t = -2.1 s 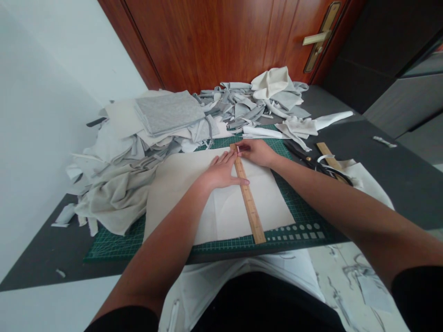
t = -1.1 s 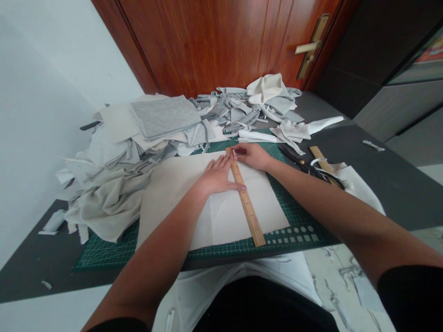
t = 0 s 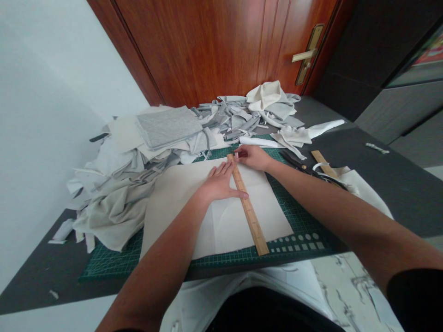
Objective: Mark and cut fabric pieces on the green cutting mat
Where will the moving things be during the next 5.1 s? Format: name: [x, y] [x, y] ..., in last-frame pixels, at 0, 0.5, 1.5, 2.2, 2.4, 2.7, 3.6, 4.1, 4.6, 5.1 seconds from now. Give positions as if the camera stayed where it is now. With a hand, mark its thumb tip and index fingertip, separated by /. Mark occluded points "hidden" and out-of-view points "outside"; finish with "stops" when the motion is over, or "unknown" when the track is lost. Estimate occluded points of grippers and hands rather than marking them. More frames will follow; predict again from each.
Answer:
pink tailor's chalk: [237, 156] [237, 156] [241, 162] [236, 155] [236, 154] [236, 155] [245, 178] [250, 191] [259, 213] [270, 237]
right hand: [237, 161]/[233, 154] [236, 161]/[233, 155] [241, 167]/[236, 162] [237, 159]/[233, 152] [237, 159]/[232, 151] [238, 159]/[233, 153] [248, 183]/[241, 177] [253, 196]/[246, 189] [263, 218]/[253, 209] [274, 242]/[262, 232]

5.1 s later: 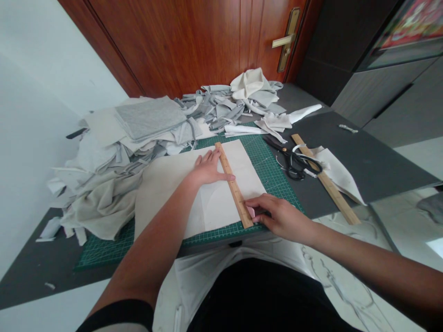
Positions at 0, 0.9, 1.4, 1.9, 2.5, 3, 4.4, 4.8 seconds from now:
pink tailor's chalk: [251, 212] [250, 210] [244, 198] [238, 185] [233, 171] [227, 159] [220, 141] [220, 143]
right hand: [255, 216]/[244, 209] [253, 214]/[242, 206] [246, 202]/[238, 195] [242, 190]/[233, 183] [236, 177]/[228, 169] [230, 164]/[223, 157] [221, 146]/[217, 140] [221, 147]/[217, 141]

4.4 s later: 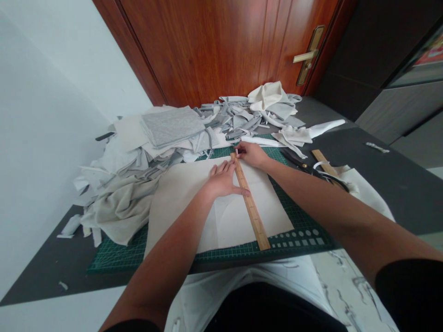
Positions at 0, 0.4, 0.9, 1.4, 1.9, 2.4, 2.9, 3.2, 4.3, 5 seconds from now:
pink tailor's chalk: [237, 151] [236, 152] [240, 161] [247, 178] [257, 202] [264, 223] [271, 236] [273, 239] [273, 241] [275, 244]
right hand: [238, 156]/[234, 150] [238, 157]/[234, 150] [242, 166]/[238, 159] [250, 183]/[242, 175] [261, 208]/[252, 200] [268, 228]/[258, 218] [275, 242]/[263, 231] [276, 246]/[264, 235] [277, 246]/[264, 235] [280, 254]/[268, 238]

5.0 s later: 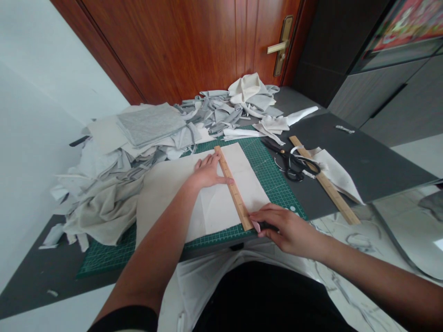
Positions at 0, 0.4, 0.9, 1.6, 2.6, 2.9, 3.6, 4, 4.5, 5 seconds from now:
pink tailor's chalk: [255, 224] [257, 219] [252, 218] [246, 203] [229, 168] [224, 157] [220, 146] [219, 143] [221, 148] [226, 161]
right hand: [261, 232]/[249, 220] [262, 226]/[250, 214] [255, 223]/[246, 215] [250, 206]/[239, 202] [232, 172]/[226, 166] [226, 160]/[223, 157] [221, 151]/[218, 145] [221, 149]/[217, 143] [223, 152]/[219, 146] [229, 165]/[223, 161]

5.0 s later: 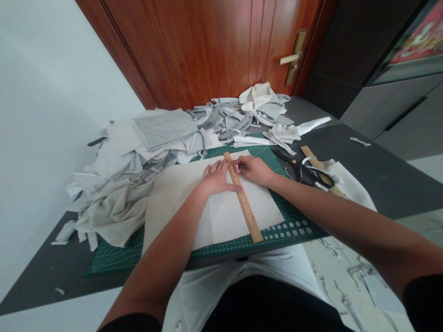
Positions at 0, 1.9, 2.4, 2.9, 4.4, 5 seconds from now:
short wooden ruler: hidden [240, 192] [214, 196] stops
pink tailor's chalk: [236, 168] [305, 235] [361, 181] hidden hidden hidden
black tailor's scissors: [299, 167] [299, 167] [299, 167] [299, 167] [296, 163] [324, 162]
right hand: [238, 172]/[233, 167] [306, 242]/[293, 224] [355, 186]/[356, 177] unknown

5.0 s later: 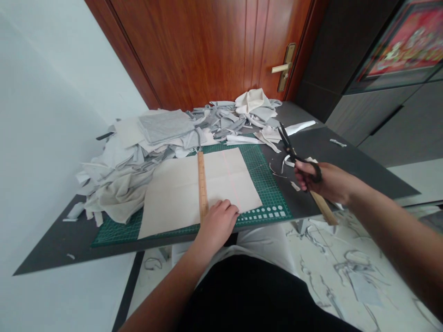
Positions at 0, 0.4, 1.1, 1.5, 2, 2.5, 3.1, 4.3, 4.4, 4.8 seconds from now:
black tailor's scissors: [294, 157] [272, 190] [260, 176] [261, 178] [263, 179] [303, 251] [288, 249] [281, 243] stops
cream fabric sheet: [199, 188] [199, 188] [201, 187] [201, 187] [201, 189] [202, 189] [205, 188] [210, 188] stops
left hand: [237, 215]/[238, 217] [235, 212]/[237, 216] [250, 220]/[256, 220] [240, 211]/[247, 209] [237, 204]/[244, 201] [244, 203]/[245, 208] [254, 204]/[252, 211] [257, 207]/[257, 216] [256, 207]/[257, 216] [261, 222]/[256, 230]
right hand: [293, 164]/[293, 175] [257, 212]/[267, 213] [251, 197]/[255, 193] [253, 199]/[256, 195] [254, 200]/[259, 195] [306, 273]/[310, 294] [284, 272]/[291, 286] [277, 260]/[284, 278] [277, 259]/[284, 278] [273, 256]/[283, 277]

